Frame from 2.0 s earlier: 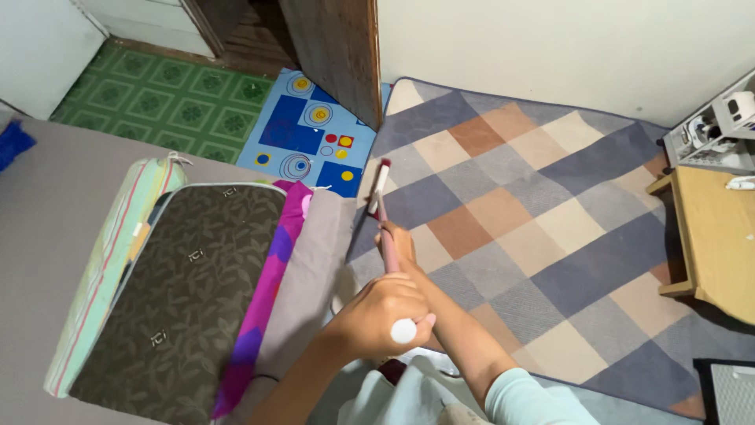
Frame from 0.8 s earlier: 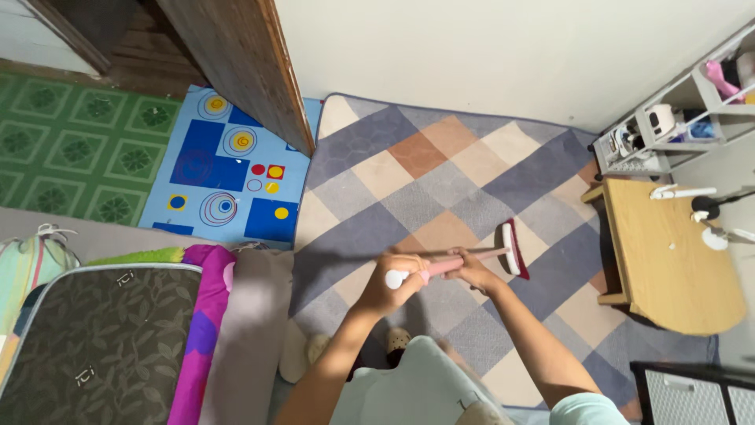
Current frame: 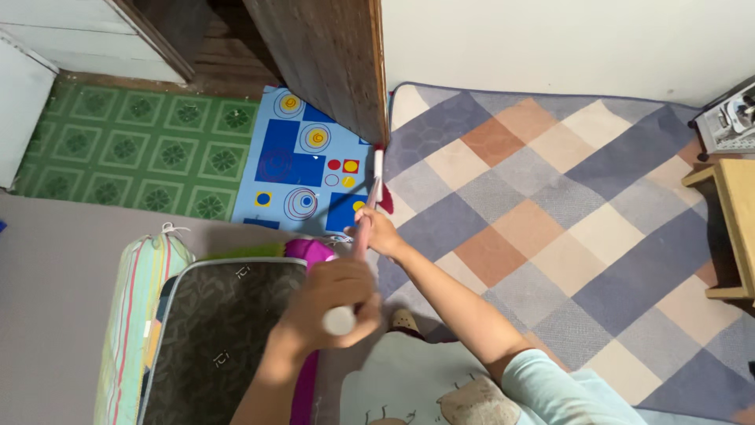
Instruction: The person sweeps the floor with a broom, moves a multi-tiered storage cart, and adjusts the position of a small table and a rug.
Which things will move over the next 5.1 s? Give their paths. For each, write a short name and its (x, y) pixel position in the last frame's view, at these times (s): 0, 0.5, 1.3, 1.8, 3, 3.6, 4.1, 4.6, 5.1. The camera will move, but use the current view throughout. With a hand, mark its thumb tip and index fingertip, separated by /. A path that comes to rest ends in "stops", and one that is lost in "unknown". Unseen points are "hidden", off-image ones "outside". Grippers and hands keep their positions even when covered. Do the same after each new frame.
pink-handled broom with maroon bristles: (365, 227) (422, 236) (462, 219) (683, 197) outside outside outside (701, 121) (710, 120)
left hand: (376, 300)/(355, 304) (379, 262)/(378, 262) (513, 303)/(495, 314) (746, 247)/(742, 248) outside outside outside outside outside
right hand: (348, 233)/(360, 225) (421, 234)/(421, 222) (433, 217)/(430, 213) (623, 201)/(625, 195) (744, 98)/(742, 92) (699, 114)/(692, 106) (672, 129)/(670, 123) (637, 137)/(634, 132) (616, 148)/(612, 154)

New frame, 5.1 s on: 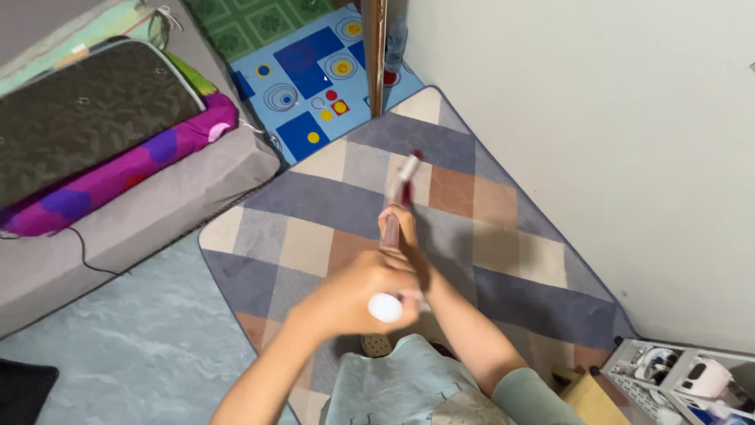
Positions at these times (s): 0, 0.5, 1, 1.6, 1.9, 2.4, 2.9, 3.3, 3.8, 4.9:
pink-handled broom with maroon bristles: (392, 228) (396, 191) (450, 146) (397, 127) (371, 150) (317, 153) (282, 153) (309, 155) (304, 150) (416, 178)
left hand: (412, 307)/(405, 305) (368, 252)/(363, 258) (475, 156)/(466, 165) (440, 156)/(420, 164) (353, 145)/(348, 162) (304, 161)/(283, 171) (206, 160)/(193, 180) (294, 178)/(284, 177) (263, 154)/(235, 172) (468, 192)/(479, 205)
right hand: (384, 219)/(383, 225) (400, 190)/(397, 183) (442, 152)/(437, 151) (383, 144)/(385, 140) (376, 166)/(374, 166) (323, 163)/(327, 162) (299, 164)/(305, 167) (319, 162)/(321, 167) (313, 163)/(318, 164) (390, 185)/(382, 183)

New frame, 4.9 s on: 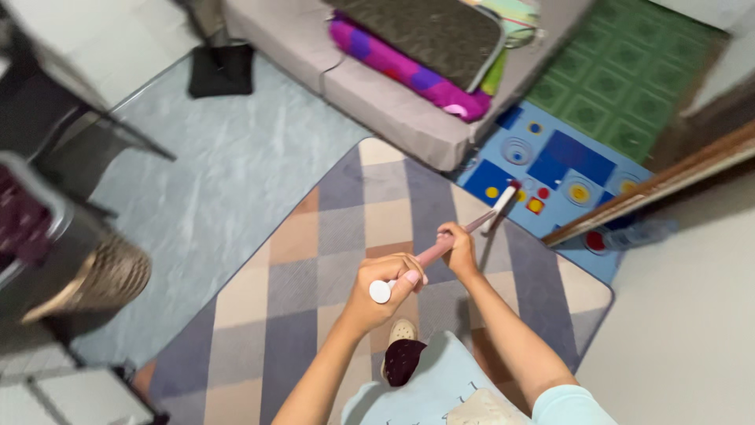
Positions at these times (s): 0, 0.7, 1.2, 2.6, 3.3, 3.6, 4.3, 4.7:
pink-handled broom with maroon bristles: (441, 246) outside outside outside (450, 396) (446, 378) (233, 401) (302, 327)
left hand: (415, 271)/(409, 289) outside outside outside outside outside outside (207, 419)/outside
right hand: (441, 238)/(439, 229) (284, 394)/(268, 385) (357, 413)/(353, 413) outside (429, 361)/(430, 354) (420, 346)/(429, 340) (241, 371)/(241, 369) (322, 306)/(324, 302)

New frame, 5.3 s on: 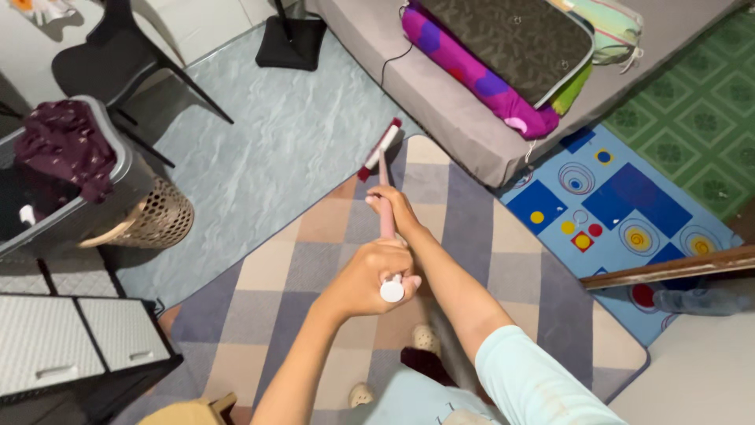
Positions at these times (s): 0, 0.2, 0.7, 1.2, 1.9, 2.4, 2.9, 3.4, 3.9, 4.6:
pink-handled broom with maroon bristles: (386, 211) (421, 205) (446, 188) (447, 254) outside outside (620, 365) outside outside outside
left hand: (414, 277)/(393, 275) (439, 245)/(424, 244) (493, 241)/(471, 236) (447, 283)/(423, 291) outside outside outside outside outside outside
right hand: (369, 199)/(371, 195) (401, 200)/(406, 199) (412, 181)/(420, 187) (438, 250)/(446, 251) (307, 400)/(323, 383) (440, 407)/(446, 401) (580, 329)/(590, 328) (455, 385)/(468, 381) (475, 390)/(478, 393) (532, 363)/(535, 358)

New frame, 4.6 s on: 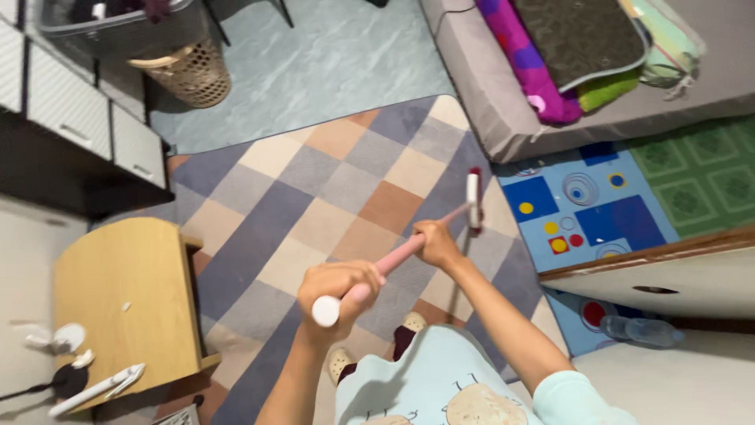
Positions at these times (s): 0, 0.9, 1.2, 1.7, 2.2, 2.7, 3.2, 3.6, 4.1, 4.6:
pink-handled broom with maroon bristles: (412, 246) (226, 311) (328, 291) (379, 240) (422, 210) (498, 160) (547, 107) (583, 71) (603, 137) (638, 87)
left hand: (365, 279)/(353, 302) (154, 395)/(139, 419) (230, 343)/(231, 361) (329, 277)/(317, 295) (435, 232)/(410, 248) (520, 175)/(488, 173) (583, 117)/(557, 110) (702, 67)/(668, 71) (654, 68)/(630, 87) (707, 62)/(687, 55)
right hand: (414, 242)/(418, 239) (248, 297)/(252, 294) (354, 288)/(353, 282) (377, 239)/(381, 238) (407, 219)/(414, 216) (474, 169)/(481, 175) (524, 120)/(522, 125) (559, 116)/(556, 122) (579, 158)/(570, 169) (590, 104)/(591, 110)

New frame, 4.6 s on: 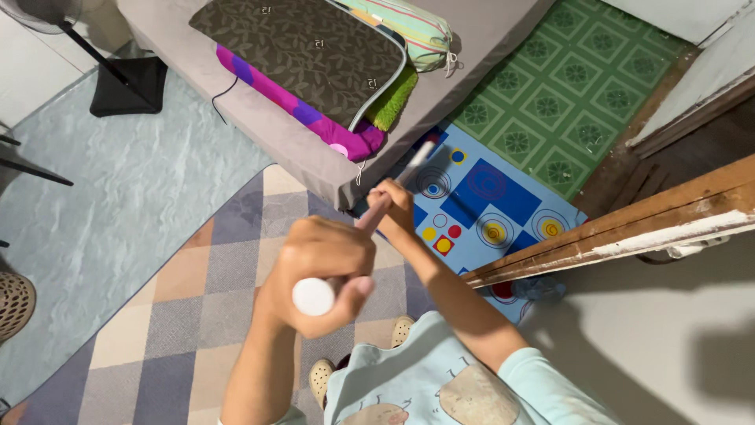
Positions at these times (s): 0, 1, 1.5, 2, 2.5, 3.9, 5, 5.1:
pink-handled broom with maroon bristles: (377, 210) (352, 206) (392, 204) (370, 187) (412, 190) (394, 160) (444, 95) (435, 86)
left hand: (368, 281)/(340, 282) (310, 280)/(287, 297) (369, 242)/(356, 249) (370, 227)/(340, 229) (385, 236)/(373, 234) (364, 134)/(349, 161) (400, 90)/(385, 93) (397, 85)/(379, 89)
right hand: (373, 192)/(378, 196) (345, 208)/(356, 208) (394, 207)/(398, 207) (368, 179)/(370, 186) (415, 188)/(417, 189) (397, 176)/(397, 174) (448, 113)/(449, 116) (441, 102)/(442, 104)

